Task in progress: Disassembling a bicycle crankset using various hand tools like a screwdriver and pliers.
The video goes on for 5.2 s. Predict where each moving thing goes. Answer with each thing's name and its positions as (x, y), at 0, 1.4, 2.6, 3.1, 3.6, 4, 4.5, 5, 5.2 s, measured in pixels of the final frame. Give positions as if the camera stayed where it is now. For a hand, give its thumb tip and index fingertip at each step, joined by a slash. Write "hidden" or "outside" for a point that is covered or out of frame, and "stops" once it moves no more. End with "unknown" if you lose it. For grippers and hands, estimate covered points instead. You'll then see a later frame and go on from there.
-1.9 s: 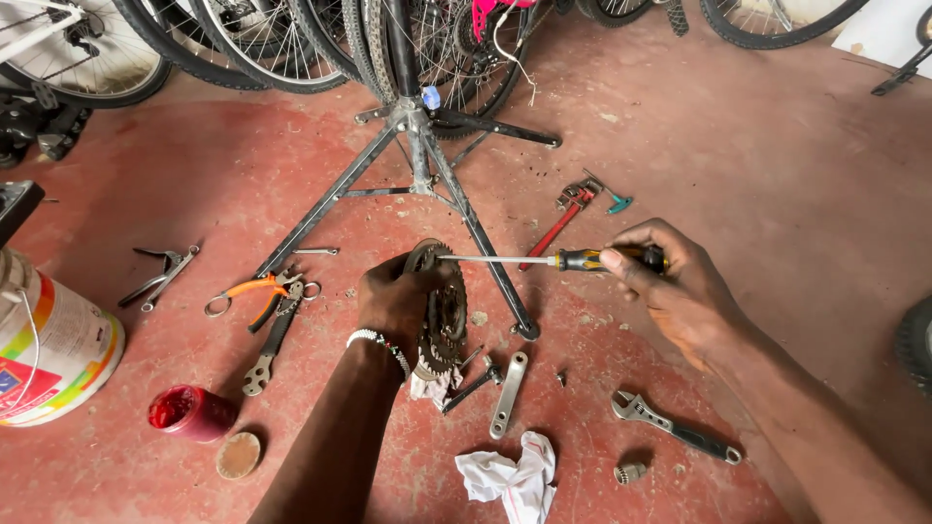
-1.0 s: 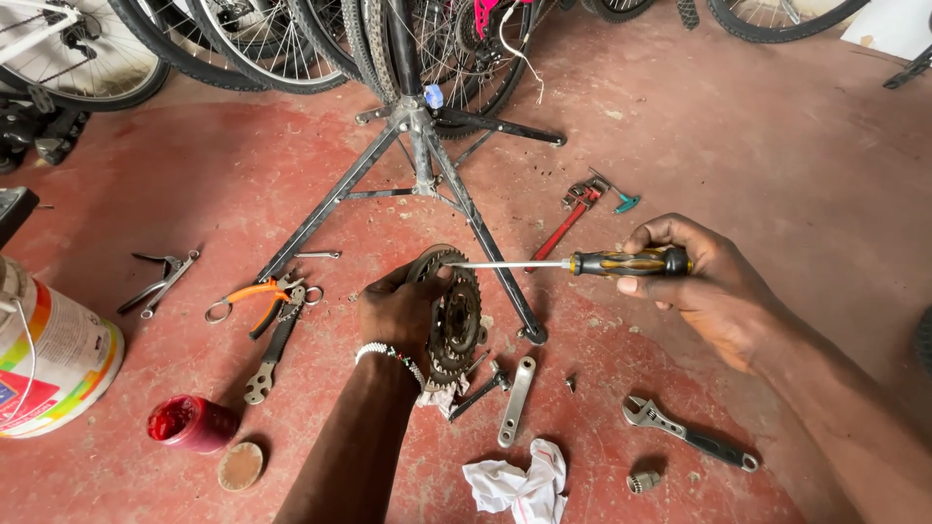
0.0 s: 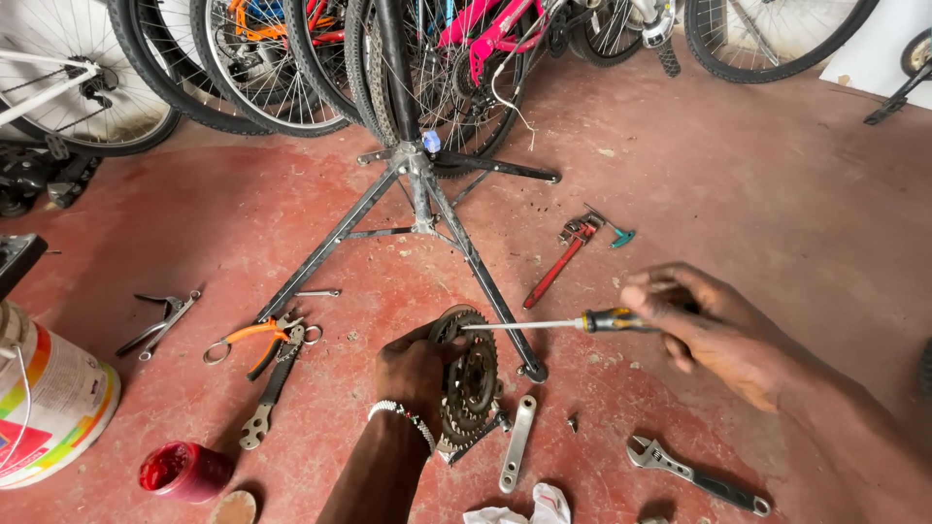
bicycle crankset with chainrings: (467, 377) (472, 385) (492, 369) (511, 361) (547, 375) (550, 376) (533, 353) (524, 328) (533, 339)
black and yellow screwdriver: (582, 322) (586, 340) (608, 323) (576, 287) (587, 289) (566, 288) (595, 265) (637, 292) (628, 304)
left hand: (452, 343)/(454, 330) (457, 349)/(460, 337) (473, 338)/(474, 317) (505, 336)/(499, 311) (542, 350)/(540, 321) (549, 364)/(546, 321) (488, 327)/(495, 305) (452, 300)/(478, 292) (458, 303)/(486, 301)
right hand: (638, 313)/(631, 302) (649, 298)/(642, 343) (666, 326)/(664, 328) (591, 339)/(594, 328) (564, 334)/(560, 326) (565, 337)/(565, 335) (579, 316)/(575, 319) (611, 318)/(606, 318) (613, 323)/(607, 327)

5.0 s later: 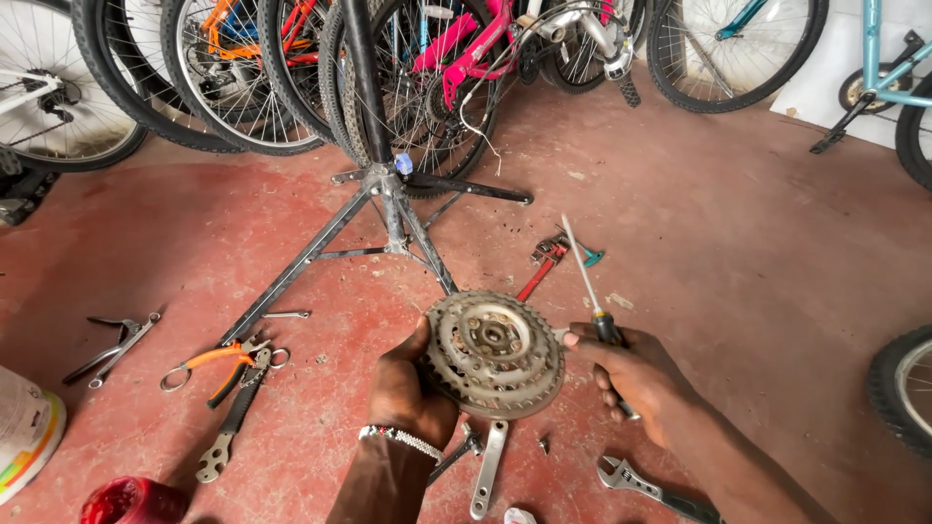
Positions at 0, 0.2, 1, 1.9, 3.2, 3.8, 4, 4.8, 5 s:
bicycle crankset with chainrings: (492, 351) (501, 361) (495, 375) (523, 415) (450, 366) (438, 366) (439, 374) stops
black and yellow screwdriver: (599, 313) (591, 325) (610, 307) (605, 302) (549, 332) (547, 338) (545, 345) (548, 332) (544, 327)
left hand: (420, 325)/(446, 317) (427, 328)/(455, 325) (473, 345)/(450, 328) (514, 389)/(529, 383) (435, 358)/(434, 320) (432, 367)/(428, 315) (430, 370)/(431, 321) stops
right hand: (575, 339)/(571, 339) (578, 344)/(573, 348) (580, 347)/(579, 351) (600, 317)/(589, 320) (607, 322)/(583, 330) (598, 327)/(584, 357) (588, 333)/(583, 360) (625, 283)/(613, 352) (608, 299)/(609, 340)

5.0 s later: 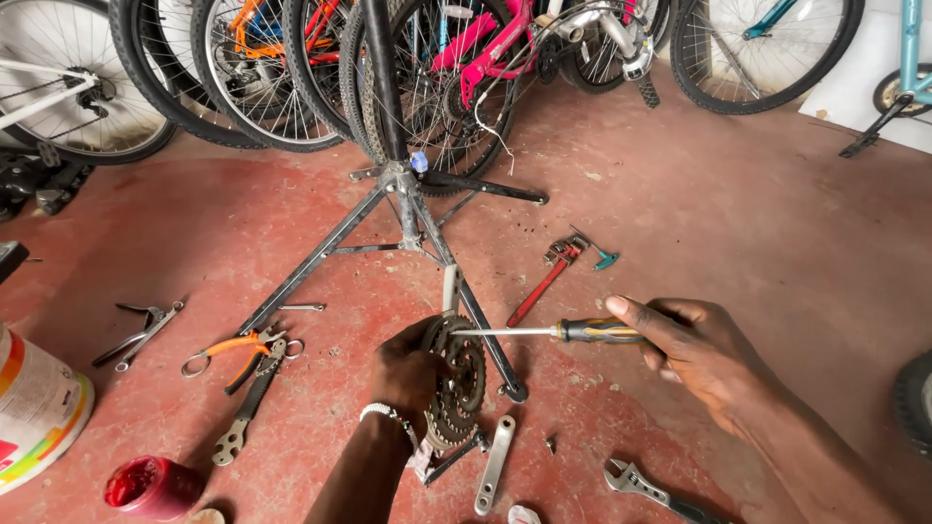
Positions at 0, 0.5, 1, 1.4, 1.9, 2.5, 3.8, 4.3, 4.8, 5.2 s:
black and yellow screwdriver: (556, 332) (561, 343) (560, 324) (563, 334) (563, 347) (565, 334) (568, 330) (569, 327) (576, 341) (578, 339)
right hand: (621, 307)/(621, 348) (620, 308)/(630, 377) (618, 326)/(609, 310) (619, 330)/(617, 335) (618, 322)/(623, 378) (623, 310)/(626, 304) (635, 353)/(629, 312) (626, 337)/(620, 325) (647, 318)/(631, 359) (640, 307)/(615, 328)

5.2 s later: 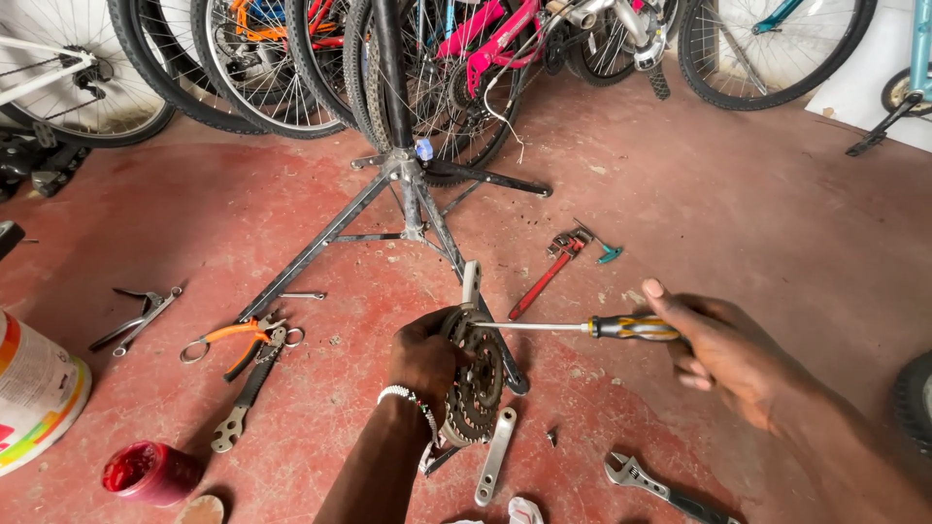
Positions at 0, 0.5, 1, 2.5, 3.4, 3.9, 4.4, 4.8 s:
bicycle crankset with chainrings: (475, 376) (482, 369) (494, 363) (516, 388) (516, 358) (522, 357) (500, 332) (498, 344)
black and yellow screwdriver: (588, 327) (589, 325) (612, 307) (553, 306) (582, 367) (593, 322) (565, 303) (552, 277)
left hand: (456, 355)/(464, 314) (450, 342)/(458, 312) (463, 343)/(458, 309) (532, 360)/(512, 320) (491, 347)/(477, 298) (505, 333)/(499, 311) (492, 328)/(475, 295) (479, 337)/(472, 308)
right hand: (654, 297)/(626, 317) (648, 339)/(638, 326) (676, 309)/(657, 311) (532, 342)/(537, 361) (566, 363)/(567, 381) (566, 332)/(575, 359) (600, 317)/(585, 314) (590, 304)/(583, 299)

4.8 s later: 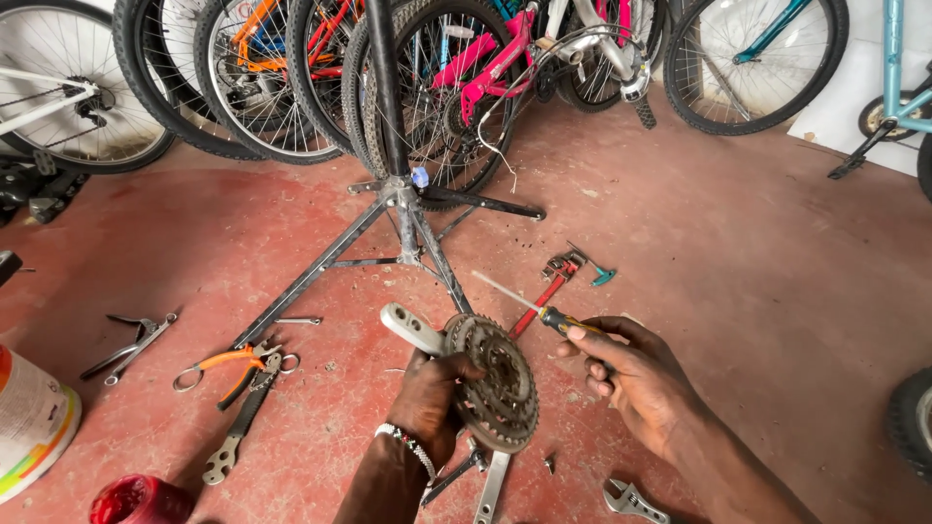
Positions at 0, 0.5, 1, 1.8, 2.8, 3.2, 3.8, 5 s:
bicycle crankset with chainrings: (491, 380) (483, 383) (469, 378) (463, 382) (449, 391) (433, 371) (435, 383) (414, 380)
black and yellow screwdriver: (542, 311) (574, 320) (580, 329) (589, 339) (563, 344) (542, 344) (539, 340) (529, 372)
left hand: (472, 374)/(464, 344) (458, 343)/(469, 343) (458, 344)/(455, 337) (444, 342)/(456, 343) (416, 340)/(433, 346) (402, 338)/(414, 333) (400, 339)/(412, 342) (390, 337)/(399, 345)
right hand: (579, 338)/(573, 333) (641, 307)/(627, 317) (649, 311)/(632, 316) (651, 310)/(635, 339) (625, 316)/(615, 364) (596, 334)/(588, 364) (584, 365)/(584, 347) (578, 363)/(555, 409)

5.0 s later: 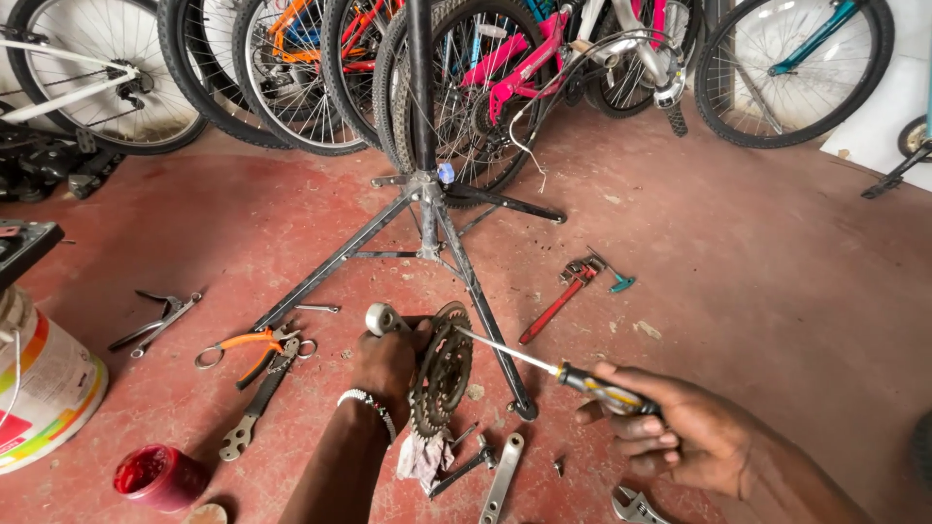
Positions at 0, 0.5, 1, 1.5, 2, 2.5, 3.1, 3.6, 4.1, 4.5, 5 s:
bicycle crankset with chainrings: (441, 370) (443, 383) (452, 384) (458, 388) (464, 398) (472, 405) (474, 417) (473, 416) (479, 417) (483, 410) (500, 392)
black and yellow screwdriver: (559, 371) (555, 364) (564, 354) (575, 348) (585, 350) (596, 356) (599, 352) (599, 376) (603, 358) (604, 384) (623, 362)
left hand: (421, 325)/(428, 334) (425, 333)/(428, 343) (426, 330)/(435, 346) (432, 329)/(440, 346) (437, 336)/(446, 351) (444, 337)/(458, 350) (451, 350)/(460, 360) (450, 348)/(458, 359) (451, 350)/(464, 363) (451, 342)/(462, 355) (465, 333)/(474, 339)
right hand: (611, 366)/(584, 410) (611, 360)/(594, 372) (624, 356)/(611, 362) (648, 330)/(626, 362) (644, 380)/(640, 335) (677, 320)/(657, 340) (659, 340)/(660, 350) (670, 333)/(667, 413) (673, 375)/(660, 336) (648, 362)/(642, 409) (667, 351)/(659, 385)

